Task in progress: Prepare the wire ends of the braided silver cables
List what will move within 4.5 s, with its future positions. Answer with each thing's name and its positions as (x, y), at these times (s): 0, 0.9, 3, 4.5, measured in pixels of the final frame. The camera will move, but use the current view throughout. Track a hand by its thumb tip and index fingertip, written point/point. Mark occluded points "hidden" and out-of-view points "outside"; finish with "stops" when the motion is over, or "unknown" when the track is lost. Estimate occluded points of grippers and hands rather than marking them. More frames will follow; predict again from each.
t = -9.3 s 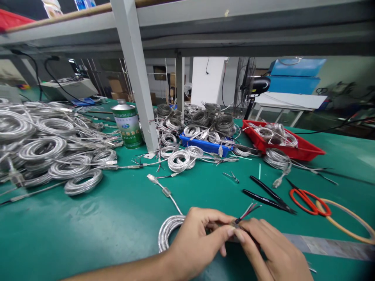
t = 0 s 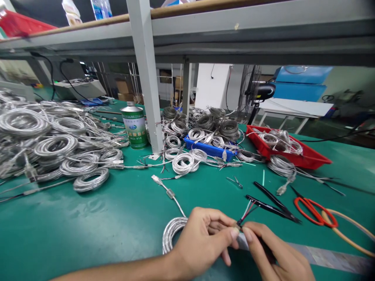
left hand: (244, 231)/(240, 231) (247, 234)/(247, 234) (246, 231)/(241, 230) (245, 235)/(248, 235)
right hand: (248, 237)/(241, 232) (245, 236)/(236, 235) (249, 240)/(242, 233) (244, 236)/(242, 248)

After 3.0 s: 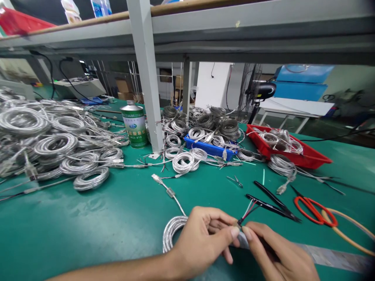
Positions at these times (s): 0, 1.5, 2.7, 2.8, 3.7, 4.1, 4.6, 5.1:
left hand: (246, 230)/(241, 229) (245, 234)/(248, 234) (250, 236)/(250, 235) (250, 236)/(250, 235) (247, 232)/(240, 230) (249, 233)/(242, 231) (247, 235)/(244, 235) (248, 235)/(247, 236)
right hand: (249, 239)/(242, 232) (244, 235)/(242, 247) (247, 234)/(244, 252) (246, 235)/(244, 252) (251, 239)/(244, 234) (248, 236)/(240, 236) (246, 236)/(243, 254) (243, 235)/(242, 252)

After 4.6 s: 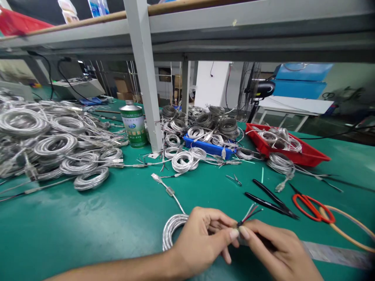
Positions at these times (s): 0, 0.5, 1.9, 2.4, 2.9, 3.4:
right hand: (244, 233)/(241, 250) (241, 232)/(240, 248) (246, 236)/(241, 244) (245, 234)/(240, 246) (249, 237)/(241, 230) (247, 238)/(241, 227)

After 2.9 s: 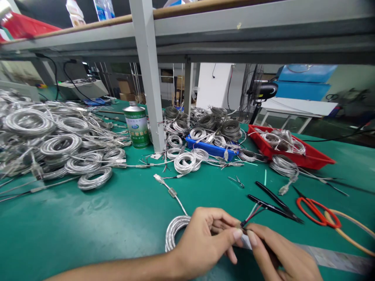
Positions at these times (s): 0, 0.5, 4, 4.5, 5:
left hand: (250, 232)/(245, 233) (250, 233)/(245, 232) (245, 225)/(242, 225) (244, 225)/(242, 226) (245, 229)/(244, 228)

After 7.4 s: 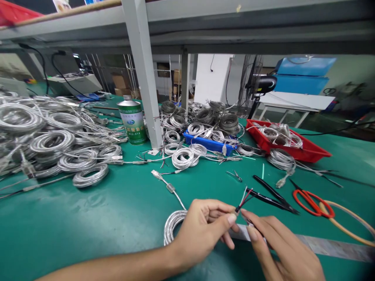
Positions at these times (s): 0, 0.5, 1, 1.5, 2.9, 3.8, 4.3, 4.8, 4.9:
left hand: (241, 215)/(242, 214) (241, 216)/(245, 213) (241, 219)/(246, 216) (244, 219)/(246, 215) (242, 219)/(242, 218) (243, 218)/(245, 217) (244, 223)/(245, 220) stops
right hand: (252, 233)/(241, 215) (255, 233)/(241, 222) stops

